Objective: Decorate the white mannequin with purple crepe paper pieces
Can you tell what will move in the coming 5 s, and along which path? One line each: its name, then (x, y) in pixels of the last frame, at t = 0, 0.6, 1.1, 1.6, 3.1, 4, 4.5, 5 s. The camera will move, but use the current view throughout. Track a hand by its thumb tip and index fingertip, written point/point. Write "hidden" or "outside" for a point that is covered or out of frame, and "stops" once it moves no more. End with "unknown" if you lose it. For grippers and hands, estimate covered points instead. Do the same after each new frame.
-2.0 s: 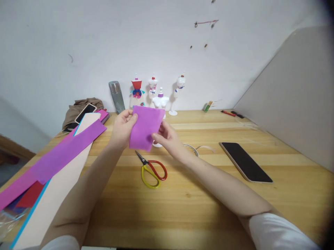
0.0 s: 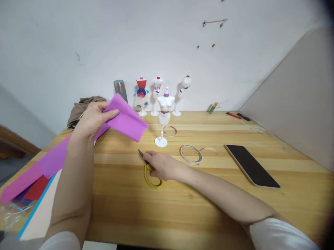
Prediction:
purple crepe paper sheet: (126, 119) (112, 101) (139, 135) (144, 135) (146, 139) (150, 144) (148, 140) (149, 141)
scissors with red and yellow handles: (150, 169) (150, 148) (171, 125) (168, 137) (173, 139) (172, 136) hidden hidden
left hand: (121, 112)/(118, 109) (103, 101)/(101, 95) (134, 126)/(135, 122) (143, 127)/(143, 125) (146, 126)/(145, 129) (150, 130)/(151, 129) (148, 127)/(147, 128) (149, 128)/(147, 130)
right hand: (153, 174)/(146, 166) (152, 153)/(143, 143) (177, 130)/(158, 122) (156, 142)/(161, 130) (159, 144)/(156, 132) (158, 138)/(164, 142) unknown

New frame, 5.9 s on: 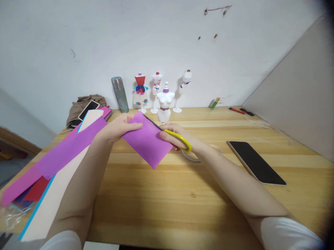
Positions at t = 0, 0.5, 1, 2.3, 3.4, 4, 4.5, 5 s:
purple crepe paper sheet: (148, 140) (147, 143) (149, 145) (148, 147) (147, 152) (148, 153) (148, 153) (145, 151)
scissors with red and yellow handles: (169, 134) (170, 136) (169, 136) (167, 137) (166, 138) stops
left hand: (147, 126)/(146, 127) (148, 130)/(145, 134) (151, 134)/(147, 135) (149, 134)/(146, 136) (147, 137)/(149, 138) (150, 140)/(150, 141) (151, 139)/(151, 141) (148, 137)/(148, 139)
right hand: (155, 136)/(165, 142) (158, 134)/(167, 145) (157, 134)/(165, 143) (157, 133)/(166, 146) (155, 135)/(163, 142) stops

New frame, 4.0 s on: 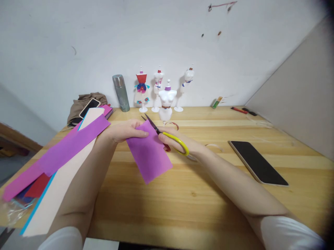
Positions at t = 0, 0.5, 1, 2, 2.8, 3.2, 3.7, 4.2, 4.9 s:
purple crepe paper sheet: (149, 151) (149, 152) (146, 149) (142, 159) (141, 164) (141, 162) (138, 145) (143, 150) (144, 153)
scissors with red and yellow handles: (166, 137) (165, 137) (166, 136) (169, 131) (166, 137) (165, 135) (164, 138) (162, 141) (162, 140)
left hand: (152, 139)/(151, 139) (152, 138)/(152, 139) (149, 136)/(149, 138) (148, 147)/(151, 148) (146, 152)/(147, 153) (147, 151)/(147, 152) (141, 131)/(143, 130) (146, 138)/(148, 137) (149, 140)/(150, 140)
right hand: (156, 137)/(161, 143) (154, 139)/(159, 142) (155, 134)/(162, 142) (155, 137)/(155, 124) (156, 137)/(148, 131) (151, 144)/(148, 129) unknown

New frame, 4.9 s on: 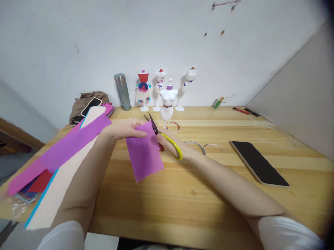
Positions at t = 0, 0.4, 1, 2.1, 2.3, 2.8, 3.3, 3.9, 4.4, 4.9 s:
purple crepe paper sheet: (145, 151) (145, 151) (146, 152) (144, 150) (147, 145) (149, 133) (134, 131) (130, 137) (129, 138) (129, 139)
scissors with red and yellow handles: (163, 139) (163, 139) (163, 139) (163, 137) (165, 135) (171, 130) (167, 133) (167, 134) (167, 137) (168, 138)
left hand: (150, 138)/(151, 138) (150, 138)/(151, 138) (150, 139)/(153, 139) (149, 140)/(151, 139) (146, 136)/(152, 130) (148, 130)/(151, 124) (136, 125)/(134, 125) (134, 131)/(135, 128) (135, 132)/(135, 130) (135, 132)/(134, 131)
right hand: (154, 135)/(157, 142) (153, 135)/(158, 143) (153, 133)/(156, 143) (149, 146)/(146, 136) (151, 142)/(151, 132) (156, 135)/(157, 125) (156, 131)/(152, 129) (158, 133)/(150, 132) (158, 138)/(148, 137) (156, 140)/(154, 142)

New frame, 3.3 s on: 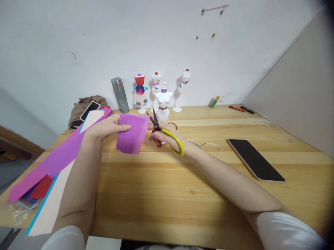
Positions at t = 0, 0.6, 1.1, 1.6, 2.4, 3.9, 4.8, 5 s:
purple crepe paper sheet: (132, 134) (128, 139) (127, 141) (127, 142) (126, 142) (130, 146) stops
left hand: (133, 128)/(132, 128) (132, 133)/(133, 131) (132, 134)/(133, 133) (133, 135)/(132, 133) (133, 136)/(133, 134) (136, 139)/(140, 136) stops
right hand: (152, 133)/(149, 131) (154, 135)/(148, 134) (155, 140)/(146, 139) (153, 142)/(152, 144) unknown

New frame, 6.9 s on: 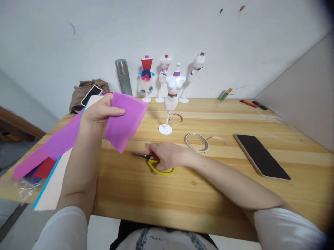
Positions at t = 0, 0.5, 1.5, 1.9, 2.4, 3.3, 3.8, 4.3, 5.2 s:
purple crepe paper sheet: (125, 122) (126, 122) (128, 122) (128, 123) (129, 123) (137, 128) (140, 129) (148, 128) (157, 126)
scissors with red and yellow handles: (155, 162) (157, 169) stops
left hand: (127, 112)/(127, 107) (128, 113)/(132, 106) (130, 114)/(134, 106) (130, 113)/(135, 105) (131, 114)/(133, 109) (141, 122)/(142, 117) (144, 123)/(144, 120) (153, 121)/(156, 118) (160, 115)/(166, 109)
right hand: (155, 169)/(152, 157) (147, 152)/(147, 154) (148, 142)/(151, 147) (148, 143)/(154, 145) (152, 141)/(157, 145) (194, 139)/(201, 139) (192, 136)/(196, 134) (171, 130)/(176, 132) (163, 120)/(169, 125)

